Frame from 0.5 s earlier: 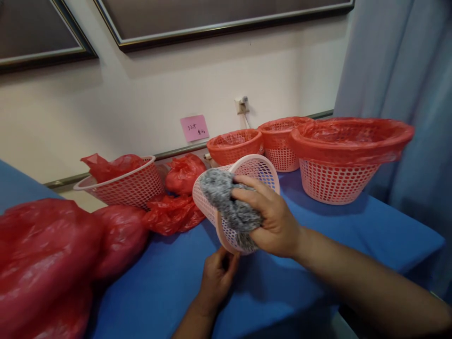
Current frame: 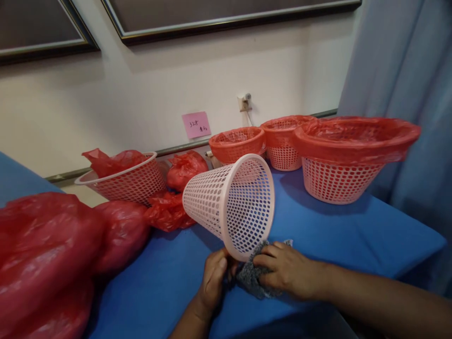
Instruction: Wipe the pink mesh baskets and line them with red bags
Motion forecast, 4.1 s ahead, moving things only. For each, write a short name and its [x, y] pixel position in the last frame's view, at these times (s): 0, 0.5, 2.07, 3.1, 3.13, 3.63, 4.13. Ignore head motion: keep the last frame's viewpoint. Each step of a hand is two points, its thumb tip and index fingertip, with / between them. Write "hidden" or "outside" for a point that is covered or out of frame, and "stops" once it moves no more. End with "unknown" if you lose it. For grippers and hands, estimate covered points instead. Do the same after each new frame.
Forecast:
pink mesh basket: [230, 203] [231, 205] hidden [223, 204] [222, 204] [216, 201] [219, 197]
grey knitted cloth: [257, 275] [283, 211] [204, 240] [266, 189] [267, 196] [265, 263] [219, 247]
right hand: [265, 287]/[261, 288] [283, 208]/[277, 197] [218, 246]/[205, 238] [267, 186]/[264, 181] [268, 191]/[265, 186] [261, 251]/[253, 240] [230, 272]/[214, 246]

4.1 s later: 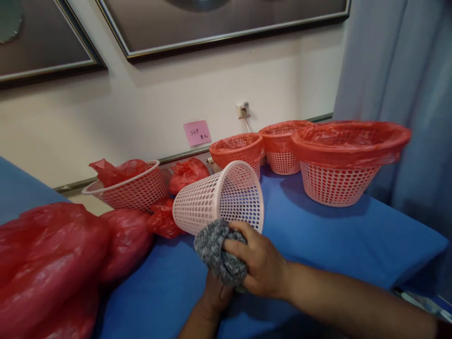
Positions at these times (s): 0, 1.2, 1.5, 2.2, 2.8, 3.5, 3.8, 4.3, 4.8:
grey knitted cloth: [220, 251] [261, 257] [263, 225] [261, 189] [241, 251] [248, 254] [264, 220] [259, 224] [214, 248]
left hand: [236, 269]/[239, 256] [238, 260]/[237, 273] [235, 261]/[235, 276] [235, 259]/[234, 274] [235, 262]/[235, 273] [233, 259]/[233, 272] [234, 258]/[232, 274] [236, 260]/[234, 275] [235, 258]/[233, 260]
right hand: [231, 276]/[215, 250] [271, 257]/[254, 253] [271, 221]/[260, 214] [265, 186]/[264, 182] [250, 265]/[243, 259] [250, 263]/[241, 252] [272, 223]/[262, 213] [271, 233]/[257, 221] [227, 263]/[210, 263]

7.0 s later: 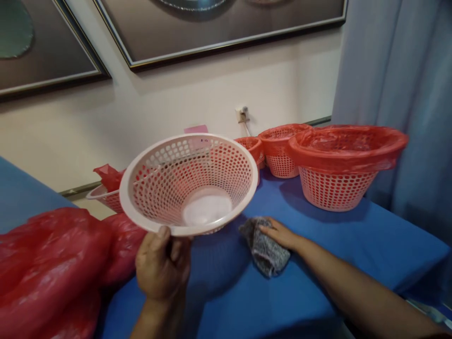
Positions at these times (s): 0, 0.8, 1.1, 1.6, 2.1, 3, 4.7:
grey knitted cloth: [265, 247] [247, 284] [244, 286] [256, 277] stops
red plastic bag: [170, 224] [170, 224] [170, 224] [169, 233] [178, 249] [179, 277] outside
right hand: [258, 226]/[258, 223] [254, 279]/[239, 263] [254, 278]/[237, 276] [215, 272]/[204, 274] [218, 252]/[213, 238] [226, 241]/[223, 236] [237, 253]/[227, 247]

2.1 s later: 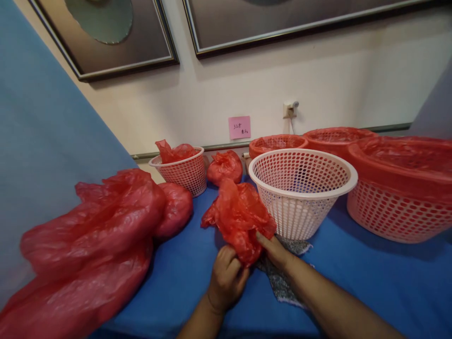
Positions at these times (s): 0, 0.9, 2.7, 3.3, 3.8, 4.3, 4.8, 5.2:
red plastic bag: [240, 221] [232, 243] [163, 249] [220, 121] [317, 168] [301, 162] [312, 161] [314, 165]
left hand: [244, 262]/[249, 261] [189, 231]/[186, 233] [40, 233]/[44, 250] [81, 59]/[136, 86] [330, 191]/[317, 182] [248, 177]/[255, 176] [254, 169]/[257, 167] [259, 181]/[267, 170]
right hand: [253, 235]/[246, 221] [259, 228]/[254, 222] [266, 241]/[257, 233] [314, 150]/[314, 148] [336, 164]/[314, 156] [367, 158]/[350, 161] [392, 147]/[373, 142] [378, 184]/[365, 175]

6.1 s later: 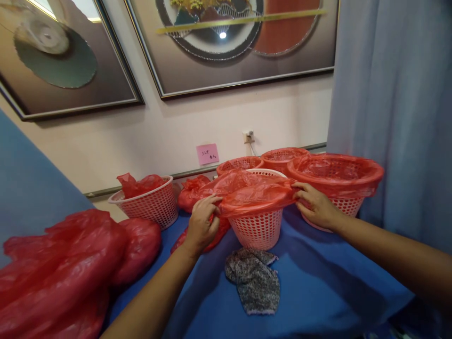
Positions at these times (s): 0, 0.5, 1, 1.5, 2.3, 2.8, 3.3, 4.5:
left hand: [214, 216]/[219, 218] [226, 218]/[231, 218] [212, 209]/[220, 197] [214, 211]/[223, 200] [229, 218]/[238, 204] [224, 195]/[214, 190] [210, 216]/[210, 211] [215, 209]/[214, 194]
right hand: [297, 201]/[293, 201] [275, 210]/[266, 207] [268, 209]/[258, 205] [286, 200]/[279, 197] [245, 217]/[242, 210] [239, 220]/[245, 209] [255, 214]/[258, 208] [257, 221]/[249, 208]

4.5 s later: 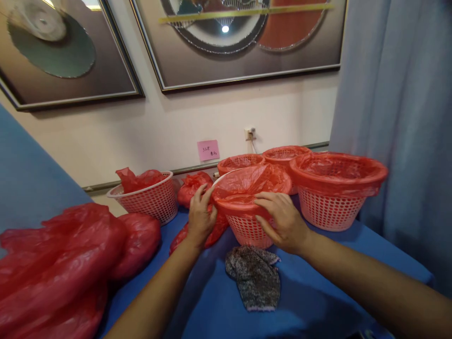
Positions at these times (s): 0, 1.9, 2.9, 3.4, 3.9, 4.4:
right hand: [261, 217]/[253, 205] [253, 210]/[258, 210] [245, 209]/[244, 205] [248, 209]/[250, 210] [250, 210]/[251, 213] [264, 209]/[267, 212]

